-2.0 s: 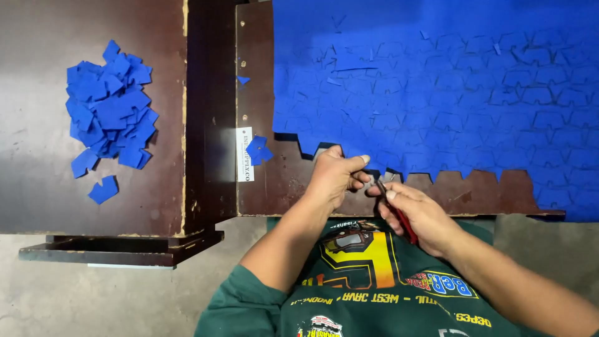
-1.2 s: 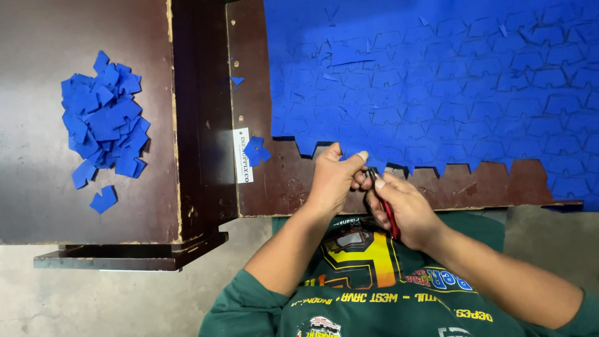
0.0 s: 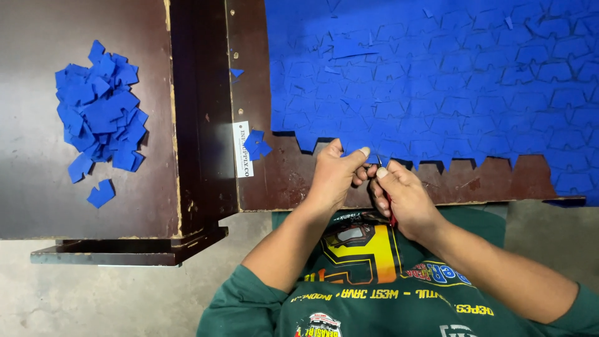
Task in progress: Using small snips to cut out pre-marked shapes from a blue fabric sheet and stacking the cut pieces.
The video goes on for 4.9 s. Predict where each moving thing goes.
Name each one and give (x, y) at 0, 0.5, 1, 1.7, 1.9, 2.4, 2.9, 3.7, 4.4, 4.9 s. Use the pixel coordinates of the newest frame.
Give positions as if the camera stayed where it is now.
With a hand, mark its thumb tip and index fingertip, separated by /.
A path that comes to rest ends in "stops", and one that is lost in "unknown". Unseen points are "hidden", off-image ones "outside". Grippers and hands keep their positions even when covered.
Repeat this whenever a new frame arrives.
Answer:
red-handled snips: (387, 191) (386, 190) (386, 188) (387, 188) (386, 188) (386, 186) (386, 186) (384, 173) (381, 152) (379, 152)
large blue fabric sheet: (436, 80) (435, 79) (434, 79) (430, 79) (431, 79) (430, 80) (429, 81) (431, 76) (435, 64) (435, 64)
left hand: (366, 151)/(361, 154) (367, 151)/(361, 155) (367, 153)/(362, 157) (366, 157)/(361, 159) (365, 159)/(361, 160) (366, 152)/(361, 159) (365, 152)/(361, 161) (364, 142)/(359, 150) (362, 122)/(357, 132) (364, 124)/(357, 132)
right hand: (380, 169)/(369, 172) (379, 167)/(369, 170) (379, 168)/(367, 169) (378, 166)/(368, 171) (378, 165)/(370, 177) (375, 164)/(376, 187) (376, 162)/(375, 188) (374, 150)/(374, 176) (370, 129)/(370, 154) (369, 128)/(369, 153)

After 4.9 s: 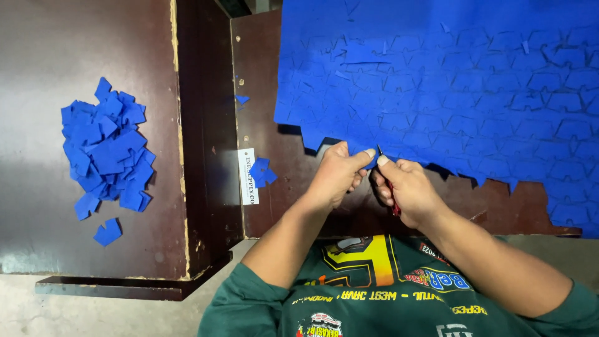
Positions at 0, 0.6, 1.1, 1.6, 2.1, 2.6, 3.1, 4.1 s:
red-handled snips: (387, 181) (416, 195) (395, 191) (389, 183) (387, 185) (384, 185) (384, 185) (398, 200)
left hand: (372, 152)/(365, 160) (368, 152)/(365, 161) (365, 150)/(364, 159) (365, 153)/(365, 163) (363, 152)/(367, 165) (364, 150)/(366, 170) (364, 150)/(367, 168) (365, 152)/(368, 173)
right hand: (377, 156)/(377, 181) (406, 175)/(386, 174) (387, 167)/(375, 182) (382, 163)/(374, 176) (382, 165)/(372, 178) (380, 165)/(371, 181) (380, 164)/(371, 181) (392, 174)/(378, 187)

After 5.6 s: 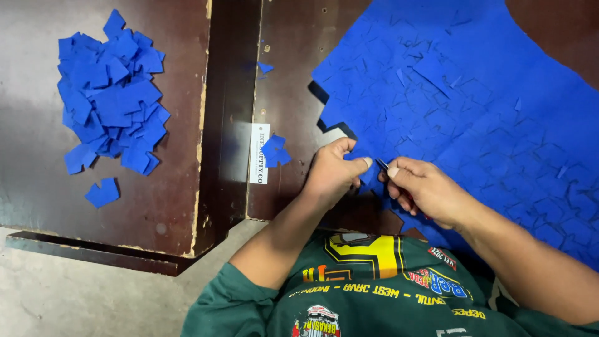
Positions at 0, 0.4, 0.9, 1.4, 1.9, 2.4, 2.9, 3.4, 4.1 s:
red-handled snips: (398, 182) (401, 182) (398, 180) (413, 172) (411, 175) (410, 177) (401, 168) stops
large blue fabric sheet: (463, 122) (465, 121) (460, 118) (482, 106) (476, 106) (475, 107) (476, 106) (473, 107) (471, 108)
left hand: (369, 161)/(369, 156) (368, 157)/(370, 155) (369, 163)/(370, 159) (381, 141)/(379, 142) (377, 136)/(373, 133) (371, 137)/(375, 134) (372, 148)/(381, 138) (370, 149)/(375, 146) (366, 152)/(371, 147)
right hand: (389, 170)/(386, 187) (391, 169)/(389, 188) (386, 167)/(384, 185) (399, 152)/(389, 162) (399, 157)/(390, 169) (401, 162)/(393, 175) (391, 153)/(388, 174) (390, 153)/(384, 172) (394, 157)/(385, 170)

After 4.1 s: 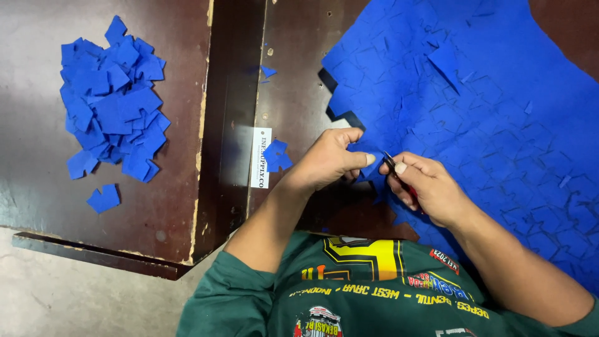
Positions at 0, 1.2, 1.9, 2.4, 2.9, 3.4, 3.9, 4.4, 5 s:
red-handled snips: (402, 181) (399, 176) (396, 176) (394, 173) (390, 170) (388, 168) (384, 166) stops
left hand: (366, 160)/(371, 154) (371, 159)/(375, 155) (368, 160)/(369, 160) (372, 163)/(372, 162) (372, 162)/(369, 163) (372, 164)/(368, 165) (369, 167)/(363, 166) (368, 167)/(368, 163) (360, 153)/(362, 143)
right hand: (395, 166)/(385, 179) (393, 166)/(389, 184) (392, 168)/(386, 182) (391, 168)/(384, 181) (389, 169)/(378, 177) (387, 166)/(376, 175) (383, 165)/(374, 176) stops

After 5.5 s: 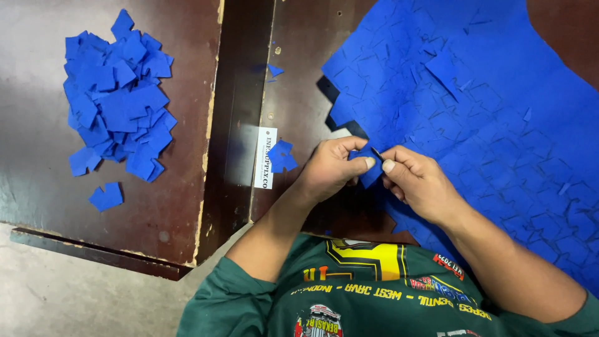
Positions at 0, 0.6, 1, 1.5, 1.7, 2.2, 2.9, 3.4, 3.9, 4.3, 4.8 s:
red-handled snips: (386, 164) (393, 174) (391, 175) (384, 166) (383, 164) (410, 189) (388, 172) (395, 176) (388, 173) (385, 168) (382, 165)
large blue fabric sheet: (474, 123) (475, 126) (470, 125) (470, 125) (470, 125) (479, 140) (476, 142) (473, 139) (469, 138) stops
right hand: (387, 165)/(374, 172) (392, 172)/(380, 179) (391, 172)/(379, 184) (385, 167)/(373, 173) (383, 165)/(374, 173) (409, 178)/(393, 179) (391, 175)/(378, 180) (394, 168)/(381, 177) (390, 174)/(377, 177) (385, 169)/(372, 172) (384, 166)/(374, 171)

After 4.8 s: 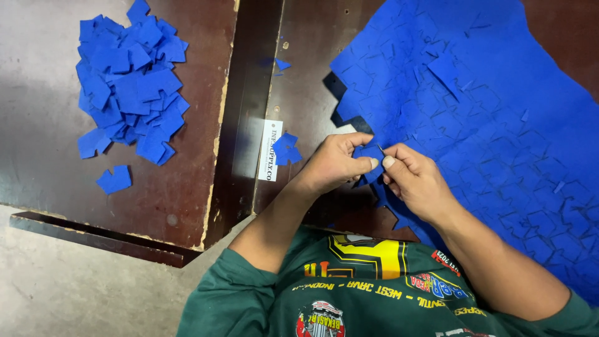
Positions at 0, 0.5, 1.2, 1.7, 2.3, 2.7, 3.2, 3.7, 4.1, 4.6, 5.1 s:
red-handled snips: (387, 159) (386, 158) (383, 155) (381, 153) (453, 131) (487, 97) (497, 104) (490, 109) (491, 111) (478, 122) (479, 115)
large blue fabric sheet: (475, 124) (473, 123) (472, 122) (473, 127) (538, 117) stops
small notched blue fabric piece: (371, 162) (370, 161) (369, 161) (369, 163) (389, 125) (439, 102) (468, 96) (465, 94) (470, 93) (461, 73) (464, 74)
left hand: (370, 164)/(383, 145) (371, 163)/(380, 143) (372, 164)/(380, 141) (371, 166)/(379, 143) (394, 120)/(391, 120) (436, 103)/(443, 94) (481, 103)/(466, 91) (469, 96)/(467, 91) (474, 98)/(471, 93) (460, 77)/(458, 82) (465, 78)/(460, 84)
right hand: (388, 160)/(379, 166) (388, 160)/(376, 165) (386, 157)/(374, 163) (382, 153)/(374, 161) (457, 130)/(442, 129) (470, 97)/(472, 86) (484, 88)/(491, 79) (475, 99)/(480, 98) (477, 99)/(482, 99) (482, 105)/(466, 93) (484, 98)/(462, 96)

